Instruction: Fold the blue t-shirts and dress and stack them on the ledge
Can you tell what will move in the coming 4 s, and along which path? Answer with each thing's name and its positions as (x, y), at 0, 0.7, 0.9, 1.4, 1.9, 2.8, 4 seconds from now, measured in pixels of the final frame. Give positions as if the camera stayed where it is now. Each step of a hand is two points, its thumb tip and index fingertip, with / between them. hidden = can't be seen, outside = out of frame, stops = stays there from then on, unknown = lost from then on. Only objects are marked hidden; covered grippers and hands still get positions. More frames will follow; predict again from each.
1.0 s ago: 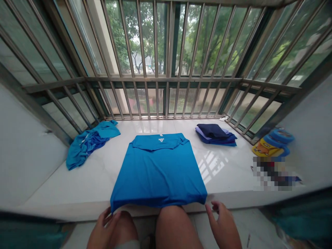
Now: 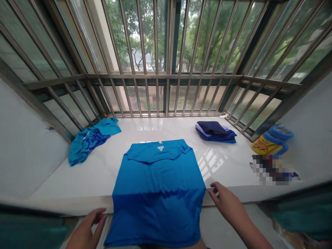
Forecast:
cyan-blue t-shirt: (158, 188) (158, 184) (159, 185) (159, 185) (160, 185) (160, 170) (160, 170)
left hand: (110, 207)/(110, 203) (130, 158)/(131, 160) (132, 159)/(134, 156) (128, 156)/(130, 157) (145, 148)/(144, 141) (139, 135)/(139, 132) (139, 150)/(138, 145)
right hand: (208, 190)/(209, 188) (191, 152)/(186, 152) (192, 155)/(187, 154) (190, 158)/(185, 157) (178, 148)/(177, 141) (179, 134)/(179, 129) (176, 151)/(177, 144)

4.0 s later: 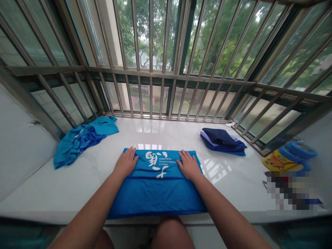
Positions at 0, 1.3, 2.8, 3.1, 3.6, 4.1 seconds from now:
cyan-blue t-shirt: (158, 181) (164, 184) (168, 168) (162, 167) (159, 168) (151, 185)
left hand: (137, 156)/(135, 149) (115, 214)/(124, 207) (123, 158)/(122, 162) stops
right hand: (178, 160)/(180, 152) (218, 212)/(209, 206) (191, 148)/(193, 147) (141, 166)/(139, 166) (133, 184)/(131, 176) (135, 220)/(132, 201)

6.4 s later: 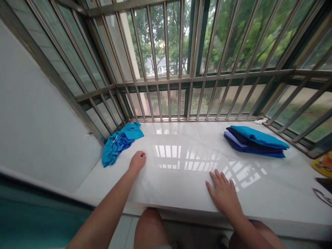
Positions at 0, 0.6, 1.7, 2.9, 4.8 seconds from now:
royal blue Yantai marathon t-shirt: (121, 142) (141, 148) outside (191, 166) (153, 230)
left hand: (144, 156)/(144, 154) (157, 167)/(153, 159) (179, 222)/(167, 230) (178, 171)/(178, 163) (150, 225)/(145, 214)
right hand: (209, 182)/(211, 173) (209, 183)/(211, 173) (216, 224)/(212, 222) (203, 167)/(202, 161) outside

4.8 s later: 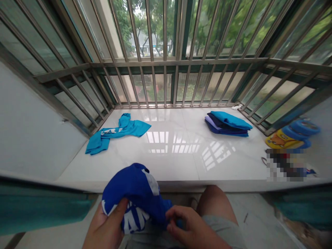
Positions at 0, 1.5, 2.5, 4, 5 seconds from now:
royal blue Yantai marathon t-shirt: (134, 198) (167, 162) (172, 159) (177, 162) (177, 162)
left hand: (129, 193)/(127, 187) (110, 127)/(92, 125) (149, 162)/(150, 156) (139, 166)/(144, 164) (138, 168)/(144, 166)
right hand: (168, 235)/(164, 212) (240, 115)/(236, 116) (183, 167)/(185, 159) (160, 154)/(163, 150) (147, 150)/(147, 143)

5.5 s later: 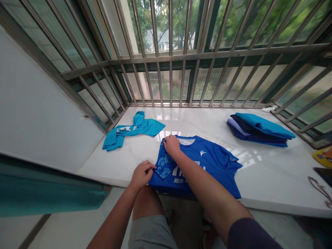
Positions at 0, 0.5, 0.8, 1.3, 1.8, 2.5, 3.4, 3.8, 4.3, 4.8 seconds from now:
royal blue Yantai marathon t-shirt: (196, 168) (196, 168) (192, 167) (188, 169) (192, 169) (193, 167) (189, 168) (189, 166) (186, 167) (192, 168)
left hand: (151, 169)/(157, 169) (155, 169)/(157, 170) (154, 169)/(156, 169) (153, 162)/(153, 166) (211, 150)/(211, 144) (207, 147)/(207, 140) (210, 143)/(207, 143) (213, 141)/(214, 135) (214, 164)/(214, 153) (170, 140)/(172, 139)
right hand: (164, 141)/(165, 140) (161, 141)/(160, 138) (154, 150)/(156, 141) (232, 161)/(236, 157) (238, 161)/(239, 162) (229, 158)/(228, 158) (226, 169)/(225, 170) (226, 167)/(228, 166) (219, 171)/(216, 167) (230, 158)/(224, 158)

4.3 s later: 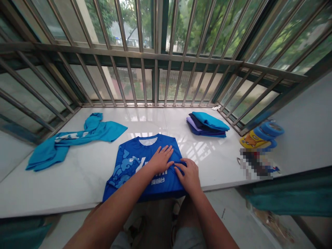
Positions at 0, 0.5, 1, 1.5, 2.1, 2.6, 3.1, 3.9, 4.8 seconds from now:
royal blue Yantai marathon t-shirt: (147, 169) (152, 170) (152, 169) (150, 179) (151, 178) (154, 161) (153, 170) (154, 169) (153, 177)
left hand: (173, 162)/(175, 150) (128, 144)/(132, 143) (127, 146)/(121, 145) (108, 175)/(110, 175) (118, 163)/(116, 162) (123, 130)/(123, 129) (122, 162)/(126, 154) (125, 145)/(122, 145) (125, 181)/(128, 169)
right hand: (176, 167)/(175, 164) (185, 154)/(182, 154) (173, 140)/(173, 139) (186, 164)/(183, 164) (178, 155)/(177, 154) (178, 127)/(177, 127) (180, 159)/(178, 153) (178, 143)/(178, 142) (176, 175)/(172, 163)

